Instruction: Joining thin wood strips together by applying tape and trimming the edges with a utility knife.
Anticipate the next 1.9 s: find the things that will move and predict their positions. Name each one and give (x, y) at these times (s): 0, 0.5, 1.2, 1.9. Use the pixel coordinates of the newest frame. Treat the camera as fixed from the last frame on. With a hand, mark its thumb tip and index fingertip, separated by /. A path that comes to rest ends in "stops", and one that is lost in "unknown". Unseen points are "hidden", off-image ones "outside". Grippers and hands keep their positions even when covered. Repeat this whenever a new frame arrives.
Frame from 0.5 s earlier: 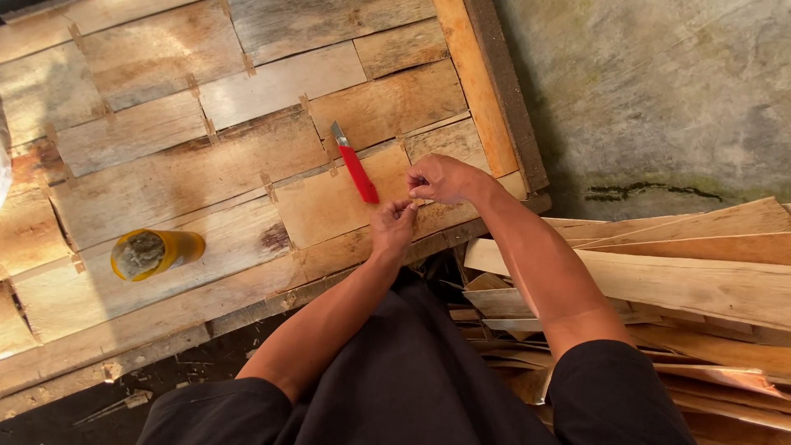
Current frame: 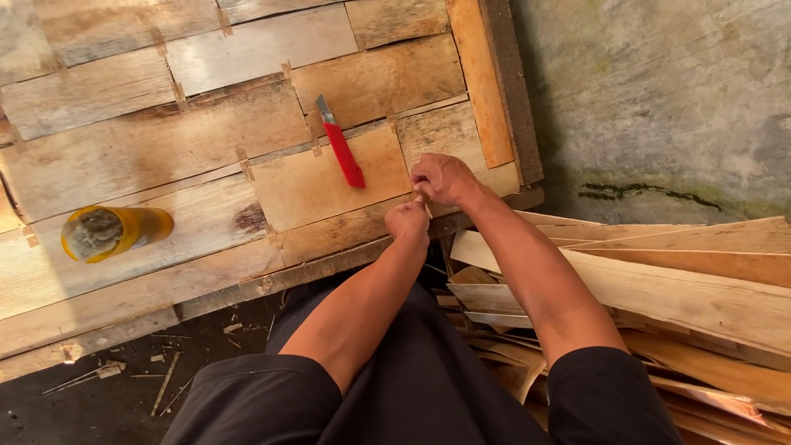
left hand: (421, 192)/(423, 208) (416, 194)/(423, 207) (416, 198)/(417, 212) (423, 209)/(431, 224)
right hand: (420, 187)/(421, 185) (416, 186)/(421, 184) (414, 189)/(426, 176) (421, 196)/(437, 178)

